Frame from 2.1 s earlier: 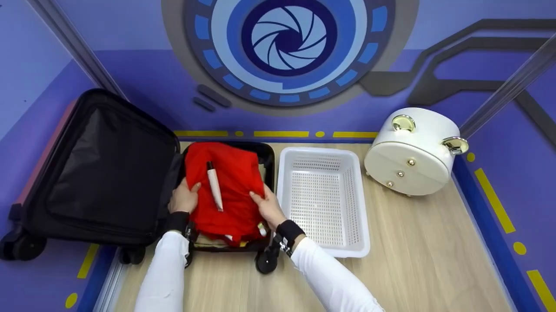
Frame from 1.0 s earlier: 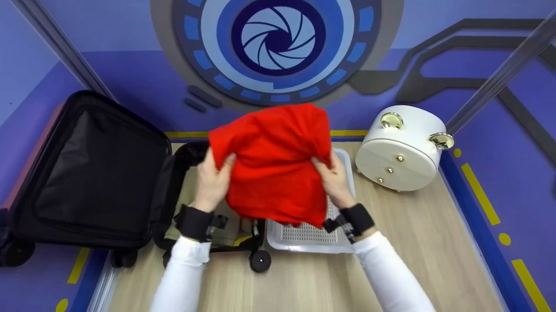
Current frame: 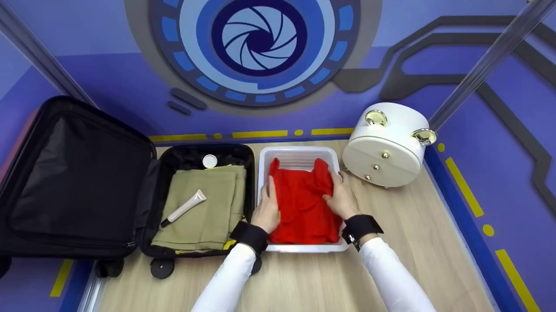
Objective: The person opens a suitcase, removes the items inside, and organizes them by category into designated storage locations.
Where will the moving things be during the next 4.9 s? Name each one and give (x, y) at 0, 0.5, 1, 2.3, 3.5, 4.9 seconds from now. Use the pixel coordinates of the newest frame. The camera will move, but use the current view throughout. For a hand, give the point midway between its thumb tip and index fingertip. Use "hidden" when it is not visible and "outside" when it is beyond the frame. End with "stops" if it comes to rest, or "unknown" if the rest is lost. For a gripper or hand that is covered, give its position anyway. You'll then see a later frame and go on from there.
khaki folded garment: (205, 208) (205, 208) (205, 208) (207, 206) (208, 205) (237, 179)
pale cosmetic tube with black cap: (184, 208) (184, 208) (184, 208) (185, 201) (169, 182) hidden
left hand: (277, 198) (280, 231) (280, 235) (194, 215) (185, 208) (200, 176)
right hand: (331, 185) (322, 215) (322, 237) (234, 205) (229, 214) (275, 177)

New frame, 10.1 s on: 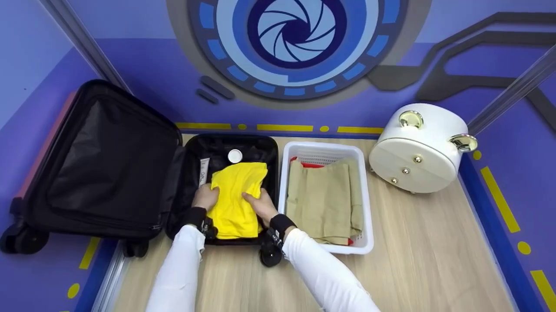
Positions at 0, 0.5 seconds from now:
yellow folded garment: (236, 199) (253, 177)
left hand: (220, 192) (233, 172)
right hand: (252, 194) (275, 173)

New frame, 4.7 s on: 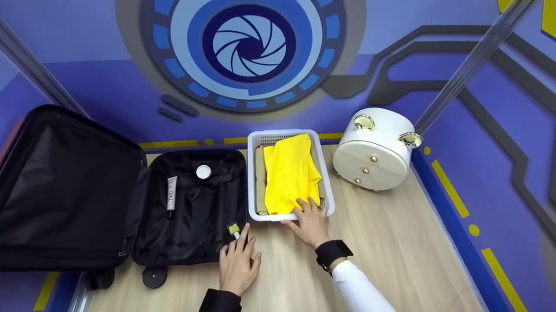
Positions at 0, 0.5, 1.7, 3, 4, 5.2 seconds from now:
round white cosmetic organizer with gold ears: (374, 149) (374, 149) (375, 159) (389, 210) (388, 209) (391, 205)
white arched top drawer with gold knob: (374, 157) (374, 157) (374, 157) (374, 157) (374, 157) (378, 221)
left hand: (261, 246) (257, 244) (258, 244) (262, 239) (357, 223) (378, 230)
right hand: (291, 219) (329, 181) (407, 153) (425, 210) (391, 190) (392, 190)

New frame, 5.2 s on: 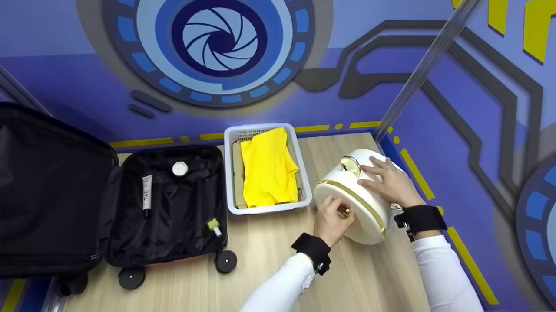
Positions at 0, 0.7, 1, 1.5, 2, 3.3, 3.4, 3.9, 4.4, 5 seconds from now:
white arched top drawer with gold knob: (351, 206) (344, 218) stops
small yellow-green bottle with white cap: (215, 226) (215, 226) (215, 226) (215, 226) (215, 226) (216, 187) (230, 187) (321, 195) (351, 211) hidden
left hand: (352, 214) (337, 231) (333, 236) (296, 218) (223, 212) (225, 196) (239, 193) (324, 202) (346, 215) (350, 214)

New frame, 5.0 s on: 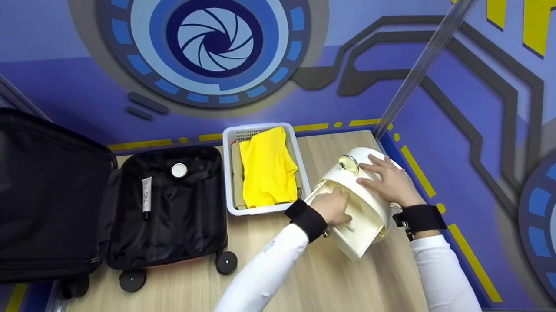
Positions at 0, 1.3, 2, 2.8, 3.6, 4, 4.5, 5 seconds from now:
white arched top drawer with gold knob: (347, 227) (340, 220) (345, 214) (353, 203) stops
white middle drawer with gold knob: hidden hidden hidden (356, 225) (345, 218) stops
left hand: (349, 213) (331, 237) (341, 225) (355, 209) (341, 217) (344, 217) (345, 220) (343, 222)

